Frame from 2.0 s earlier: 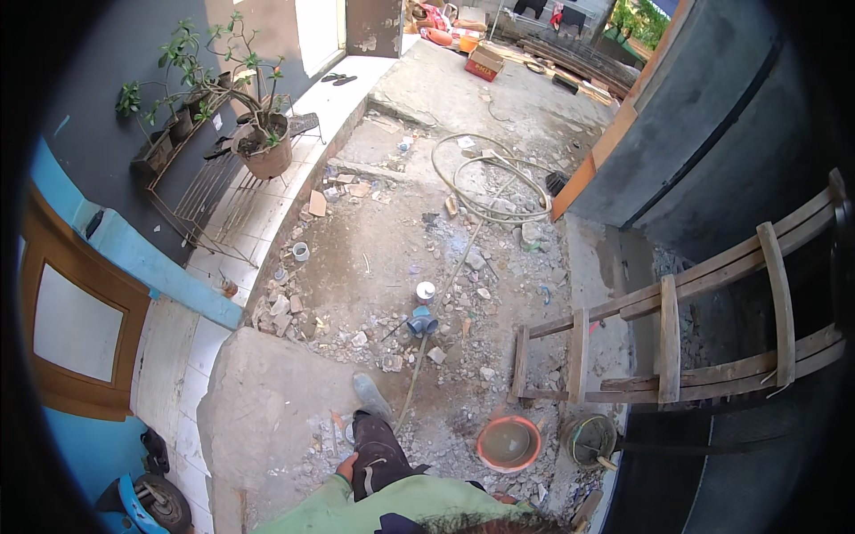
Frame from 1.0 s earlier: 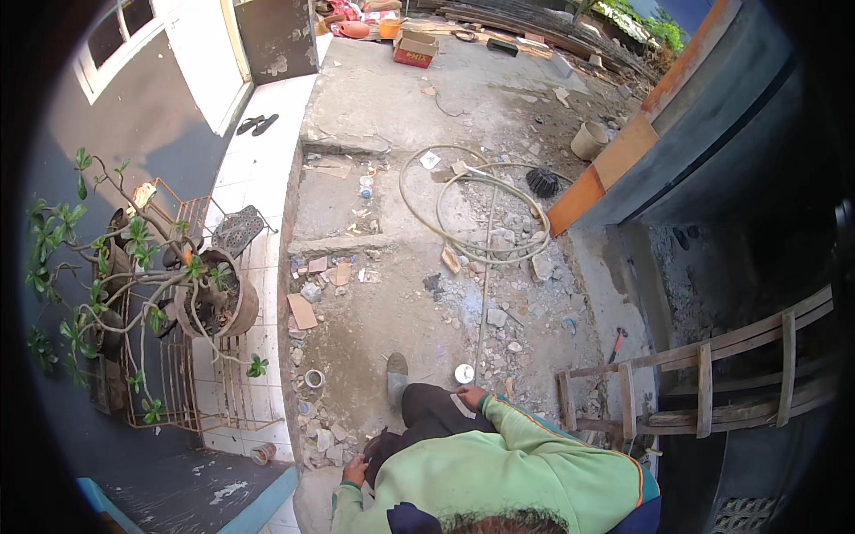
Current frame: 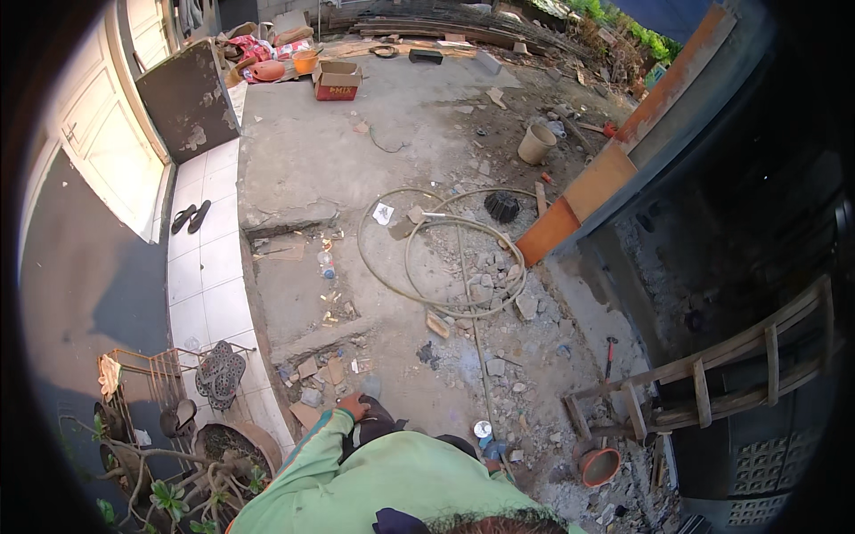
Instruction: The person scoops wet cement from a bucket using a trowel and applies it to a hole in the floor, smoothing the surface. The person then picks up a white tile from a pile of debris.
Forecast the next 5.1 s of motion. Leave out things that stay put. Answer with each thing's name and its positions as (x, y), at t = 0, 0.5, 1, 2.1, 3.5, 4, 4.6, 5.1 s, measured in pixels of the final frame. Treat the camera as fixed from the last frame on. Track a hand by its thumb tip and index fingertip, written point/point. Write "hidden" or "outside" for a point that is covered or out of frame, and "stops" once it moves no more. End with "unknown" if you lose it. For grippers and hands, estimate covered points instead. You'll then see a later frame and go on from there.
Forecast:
left hand: (370, 409)/(362, 396) (329, 393)/(323, 386) (347, 383)/(344, 378) (345, 454)/(350, 453) (369, 399)/(368, 399) (448, 442)/(446, 442) (540, 509)/(539, 504) (608, 528)/(603, 521)
right hand: (481, 469)/(482, 465) (483, 441)/(485, 438) (467, 463)/(469, 460) (478, 501)/(477, 498) (435, 496)/(436, 496) (471, 526)/(464, 522) outside outside

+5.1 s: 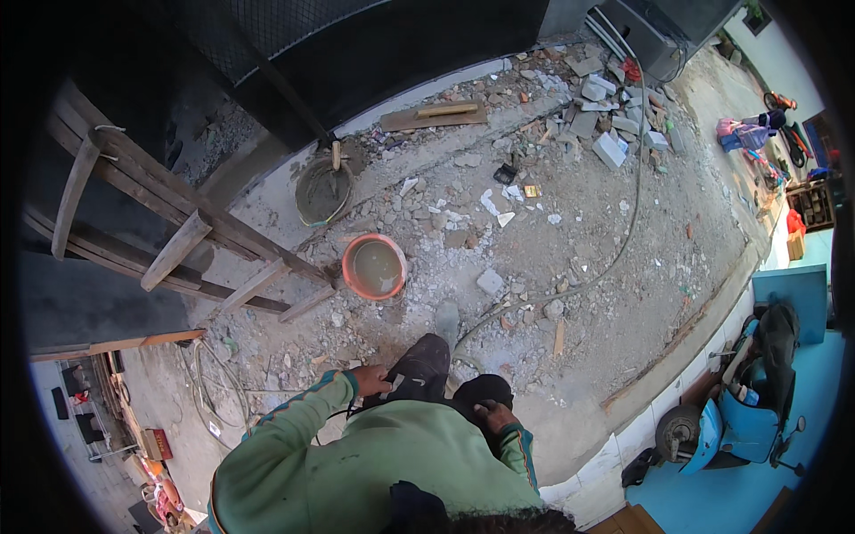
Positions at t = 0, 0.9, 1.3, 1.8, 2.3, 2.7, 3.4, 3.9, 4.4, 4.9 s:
cement bucket with yellow handle: (323, 191) (323, 191) (323, 191) (323, 191) (323, 191) (330, 194) (340, 176) stops
wooden-handled trowel: (335, 166) (335, 166) (335, 166) (335, 166) (338, 169) (307, 176) (332, 161) (324, 167) (353, 145) (356, 159)
left hand: (392, 388)/(384, 383) (518, 293)/(510, 295) (527, 232)/(528, 235) (535, 198)/(529, 207) (386, 183)/(379, 210) (344, 218)/(342, 233) (370, 179)/(362, 195) (369, 176)/(361, 192) (368, 171)/(359, 187) (366, 182)/(358, 197)
right hand: (477, 406)/(482, 404) (569, 203)/(569, 209) (533, 146)/(528, 147) (441, 132)/(433, 133) (346, 160)/(340, 159) (307, 167)/(305, 166) (337, 153)/(337, 151) (337, 155)/(334, 155) (352, 143)/(355, 141) (358, 150)/(363, 157)

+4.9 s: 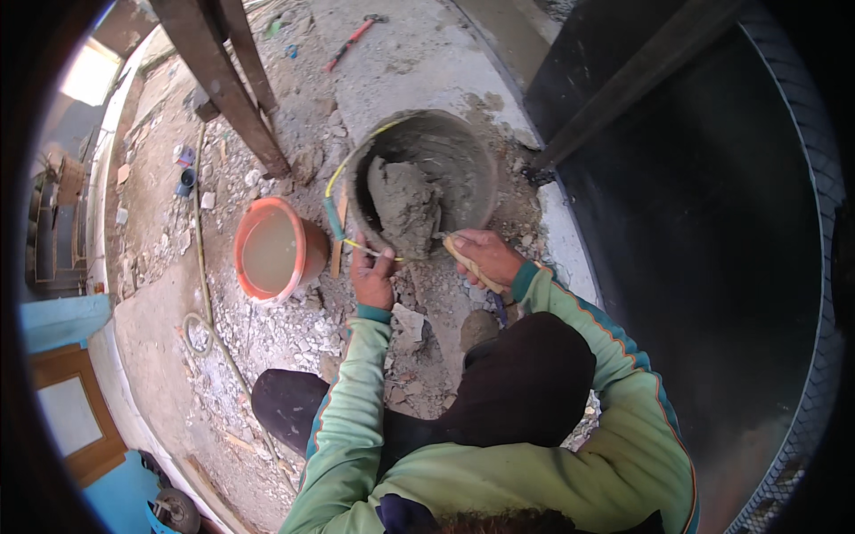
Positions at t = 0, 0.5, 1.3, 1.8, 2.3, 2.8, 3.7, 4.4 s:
cement bucket with yellow handle: (422, 186) (384, 190) (376, 193) (377, 189) (370, 189) (378, 188) (411, 178) (369, 189)
wooden-handled trowel: (437, 234) (516, 234) (526, 213) (529, 209) (534, 230) (563, 251) (468, 186) (447, 223)
left hand: (389, 251)/(365, 228) (353, 258)/(336, 242) (346, 257)/(330, 248) (346, 254)/(331, 245) (345, 254)/(332, 245) (345, 255)/(331, 245) (399, 250)/(370, 234) (348, 263)/(332, 252)
right hand: (461, 240)/(451, 247) (534, 245)/(519, 249) (539, 218)/(531, 229) (539, 223)/(534, 231) (554, 238)/(560, 237) (567, 266)/(579, 263) (480, 188)/(484, 177) (475, 244)/(461, 246)

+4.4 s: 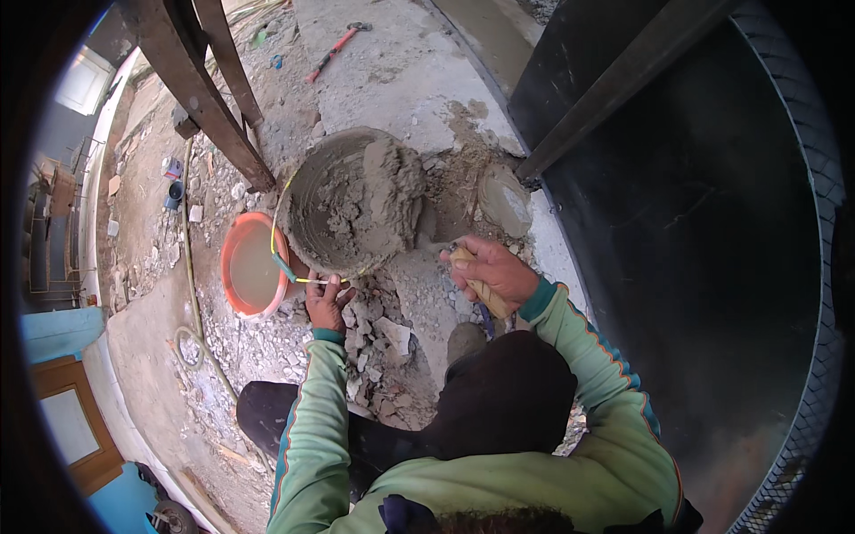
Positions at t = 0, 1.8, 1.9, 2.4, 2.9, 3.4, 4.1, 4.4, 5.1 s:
cement bucket with yellow handle: (353, 203) (360, 210) (357, 210) (352, 211) (356, 211) (357, 210) (352, 208) (379, 199) (361, 216)
wooden-handled trowel: (427, 238) (498, 175) (494, 167) (487, 171) (488, 167) (480, 172) (460, 181) (428, 161) (444, 210)
left hand: (333, 278)/(317, 266) (334, 282)/(324, 272) (334, 282)/(322, 273) (330, 282)/(322, 272) (331, 282)/(323, 272) (332, 280)/(322, 269) (334, 279)/(309, 261) (364, 272)/(327, 252) (352, 293)/(323, 278)
right hand: (457, 259)/(443, 261) (500, 178)/(490, 180) (497, 173)/(487, 175) (493, 174)/(480, 170) (484, 161)/(474, 167) (472, 166)/(465, 171) (463, 206)/(462, 204) (456, 177)/(460, 166) (469, 220)/(459, 224)

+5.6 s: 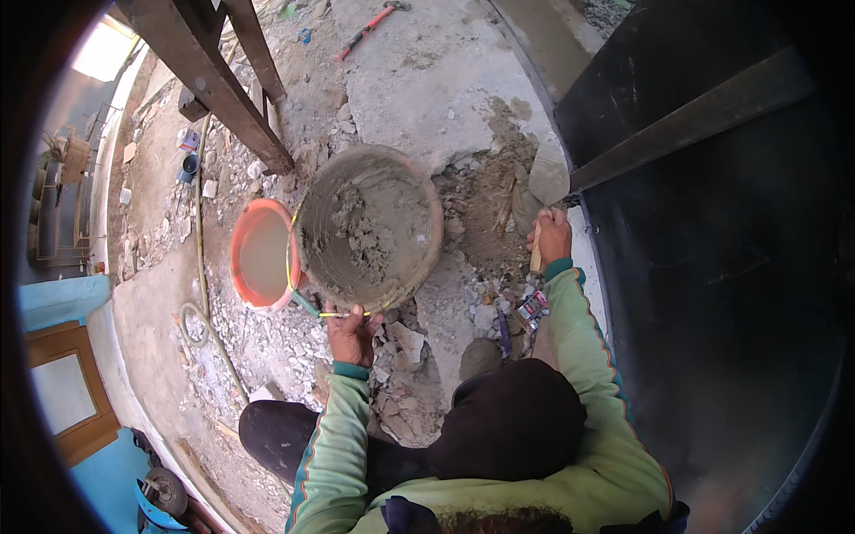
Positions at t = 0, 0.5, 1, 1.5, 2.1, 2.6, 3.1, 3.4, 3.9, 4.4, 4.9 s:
wooden-handled trowel: (546, 198) (542, 181) (519, 184) (516, 168) (543, 158) (549, 145) (598, 152) (580, 132) (556, 160) (546, 144) (565, 166)
right hand: (541, 208)/(542, 210) (536, 185)/(532, 196) (523, 180)/(510, 185) (503, 184)/(517, 176) (539, 167)/(556, 166) (538, 167)/(554, 168) (541, 166)/(560, 163) (542, 161)/(560, 159) (541, 173)/(557, 176) (529, 170)/(545, 172) (542, 189)/(553, 186)

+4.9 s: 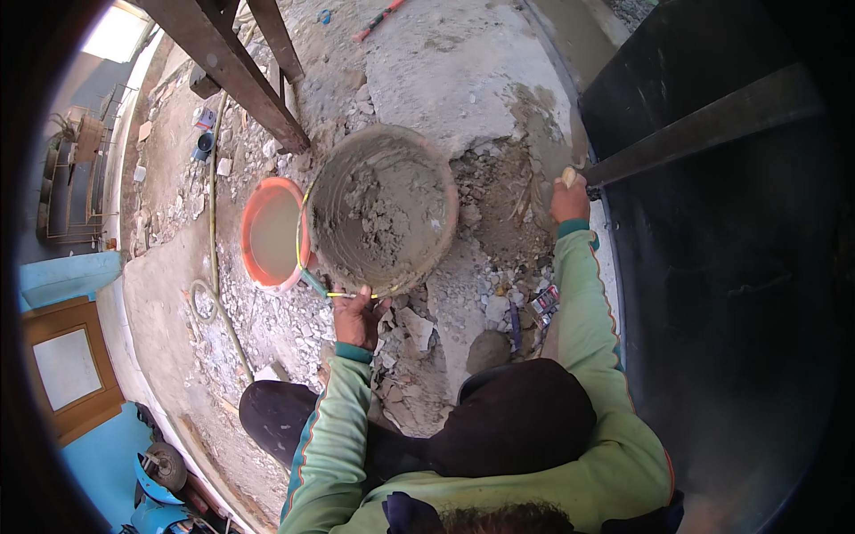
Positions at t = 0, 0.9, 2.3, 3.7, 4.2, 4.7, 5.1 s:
cement bucket with yellow handle: (381, 211) (372, 215) (424, 195) (389, 206) stops
wooden-handled trowel: (577, 158) (510, 119) (449, 245) (530, 202) (510, 147) (529, 155) (528, 153)
left hand: (366, 290)/(346, 274) (360, 292)/(341, 275) (415, 287)/(361, 258) (373, 289)/(344, 265) (372, 289)/(347, 264) (366, 289)/(355, 277) (322, 289)/(322, 285)
right hand: (553, 180)/(564, 177) (510, 149)/(520, 138) (478, 244)/(493, 250) (530, 210)/(519, 214) (512, 151)/(502, 160) (523, 159)/(517, 168) (524, 159)/(513, 164)

